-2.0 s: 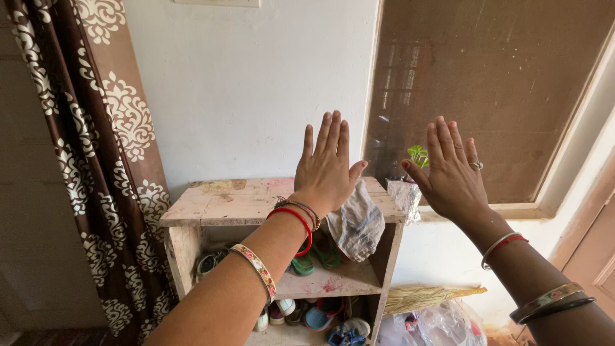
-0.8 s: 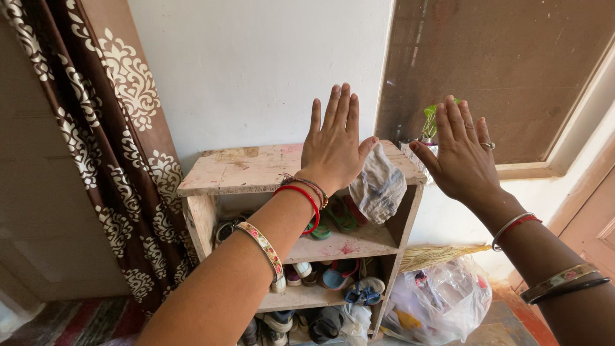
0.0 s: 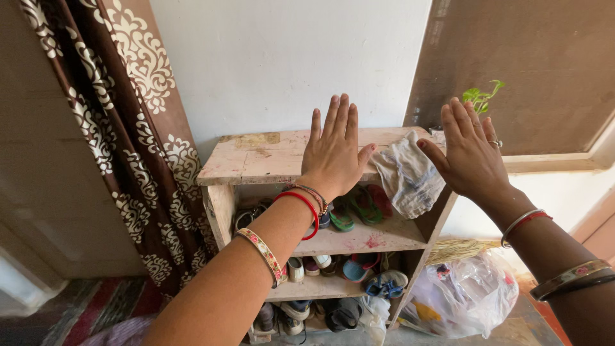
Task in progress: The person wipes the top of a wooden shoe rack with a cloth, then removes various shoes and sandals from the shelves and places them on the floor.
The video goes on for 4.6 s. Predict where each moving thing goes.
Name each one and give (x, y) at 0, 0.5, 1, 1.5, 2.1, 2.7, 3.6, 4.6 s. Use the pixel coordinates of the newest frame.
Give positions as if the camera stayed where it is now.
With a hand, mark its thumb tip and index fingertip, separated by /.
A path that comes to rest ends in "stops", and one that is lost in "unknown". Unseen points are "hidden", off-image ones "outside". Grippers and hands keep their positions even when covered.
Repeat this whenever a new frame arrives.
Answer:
grey checked cloth: (408, 178) (408, 178) (414, 170) (412, 159) (395, 155) (366, 142) (371, 153) (326, 143)
left hand: (373, 145)/(351, 105) (354, 152)/(334, 123) (352, 165)/(331, 147) (344, 164)/(323, 148) (351, 170)/(328, 150) (334, 190)/(337, 164) (371, 176)/(375, 170) (318, 178)/(313, 162)
right hand: (421, 142)/(447, 106) (390, 144)/(401, 120) (386, 166)/(385, 151) (385, 149)/(385, 138) (366, 152)/(368, 139) (345, 168)/(347, 167) (375, 132)/(378, 135) (333, 216)/(335, 200)

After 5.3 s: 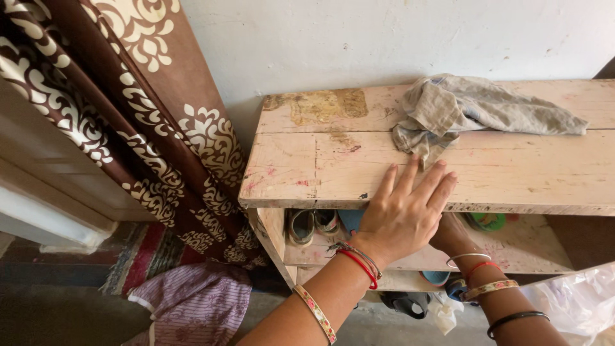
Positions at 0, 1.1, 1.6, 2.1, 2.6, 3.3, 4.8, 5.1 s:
navy slip-on shoe: hidden (418, 221) (413, 191) (421, 204) (470, 267) outside outside outside
left hand: (436, 208)/(451, 173) (444, 206)/(455, 171) (422, 241)/(438, 216) (420, 243)/(417, 210) (459, 290)/(478, 277) outside outside/(500, 336) (445, 309)/(443, 285)
right hand: (415, 225)/(412, 204) (419, 231)/(426, 197) (409, 217)/(417, 190) (425, 220)/(441, 208) (470, 273)/(495, 266) outside (530, 327)/(540, 325) (461, 296)/(468, 288)

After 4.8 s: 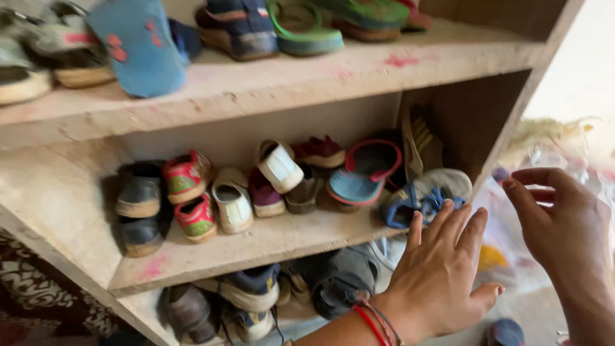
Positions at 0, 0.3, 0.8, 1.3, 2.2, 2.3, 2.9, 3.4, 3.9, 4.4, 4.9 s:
navy slip-on shoe: (237, 27) (237, 27) (218, 32) outside (573, 298) (563, 342) outside outside stops
small green flip-flop: (304, 29) (304, 29) (304, 29) (304, 29) (304, 29) (304, 29) (304, 29) (304, 29) (304, 29) (267, 35) (361, 4)
left hand: (497, 291)/(475, 208) (342, 149)/(305, 70) (265, 95)/(201, 22) (279, 104)/(191, 6) outside/(513, 297) outside/(517, 325) outside (495, 277)/(482, 193) (293, 83)/(260, 23) (289, 82)/(250, 25) (321, 90)/outside
right hand: (508, 185)/(519, 179) (362, 106)/(369, 85) (225, 41)/outside (254, 60)/(261, 8) (561, 318)/(582, 310) outside outside (490, 208)/(499, 186) (296, 68)/(303, 35) (281, 60)/(289, 36) (394, 59)/(402, 28)

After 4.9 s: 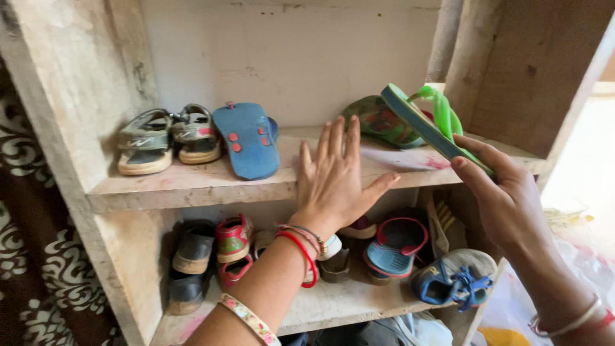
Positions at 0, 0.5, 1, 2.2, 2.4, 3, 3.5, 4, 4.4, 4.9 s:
small green flip-flop: (430, 125) outside outside hidden hidden hidden outside stops
green printed flip-flop: (381, 122) (381, 122) (381, 122) (381, 122) (370, 109) (439, 99) outside outside outside outside
left hand: (394, 177)/(348, 114) outside/(535, 298) outside (422, 157)/(382, 117) (419, 157)/(378, 120) (423, 158)/(387, 106) (515, 259)/(508, 196) outside outside (564, 335)/(553, 268)
right hand: (456, 161)/(456, 139) outside outside (415, 128)/(422, 103) (393, 119)/(404, 99) (477, 125)/(482, 107) outside outside outside (573, 299)/(595, 277)

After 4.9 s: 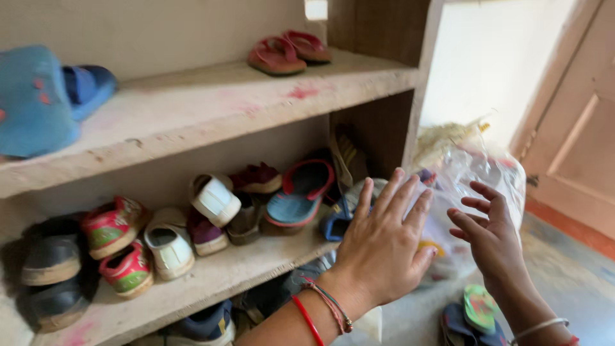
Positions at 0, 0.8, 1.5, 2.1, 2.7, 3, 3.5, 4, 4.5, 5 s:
small red flip-flop: (307, 47) (272, 43) (287, 40) (434, 86) (459, 302) (399, 332) stops
small red flip-flop: (276, 57) (276, 57) (276, 57) (276, 57) (276, 57) (276, 57) (276, 57) (253, 59) (255, 22) (426, 156)
left hand: (433, 253)/(422, 190) (279, 94)/(244, 87) (289, 97)/(250, 80) (306, 121)/(292, 83) (420, 303)/(415, 254) (419, 299)/(411, 253) (277, 123)/(250, 82) (243, 86)/(221, 84) (249, 88)/(226, 81) (310, 179)/(303, 127)
right hand: (454, 212)/(473, 186) (248, 54)/(253, 37) (296, 32)/(295, 32) (484, 104)/(475, 92) (473, 299)/(476, 302) (456, 279)/(464, 280) (329, 112)/(335, 98) (241, 76)/(250, 55) (255, 40)/(265, 25) (444, 191)/(448, 174)

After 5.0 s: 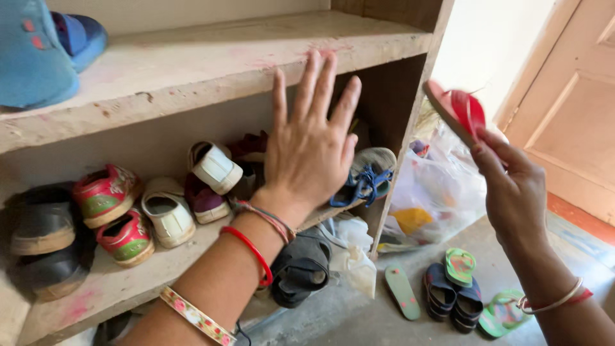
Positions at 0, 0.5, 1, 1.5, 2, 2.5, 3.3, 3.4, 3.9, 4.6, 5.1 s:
small red flip-flop: (403, 292) (403, 292) (403, 292) (403, 292) (403, 292) (401, 276) (410, 269) (404, 272) (398, 282) hidden hidden
small red flip-flop: (459, 115) (443, 263) (427, 283) (425, 272) (425, 272) (425, 272) (425, 272) (425, 272) (425, 267) hidden hidden
left hand: (356, 137)/(353, 81) (406, 266)/(397, 220) (400, 287)/(390, 242) (405, 309)/(396, 268) (421, 314)/(411, 276) (416, 313)/(407, 277) (414, 311)/(403, 275) (412, 312)/(402, 276) (411, 309)/(401, 272) (339, 223)/(319, 148) outside
right hand: (479, 149)/(480, 133) (450, 264)/(453, 267) (433, 286)/(440, 290) (399, 309)/(405, 301) (383, 310)/(385, 286) (388, 310)/(398, 289) (395, 297)/(408, 282) (396, 293)/(408, 280) (406, 278)/(411, 277) (367, 159)/(371, 133) (23, 107)/(31, 68)

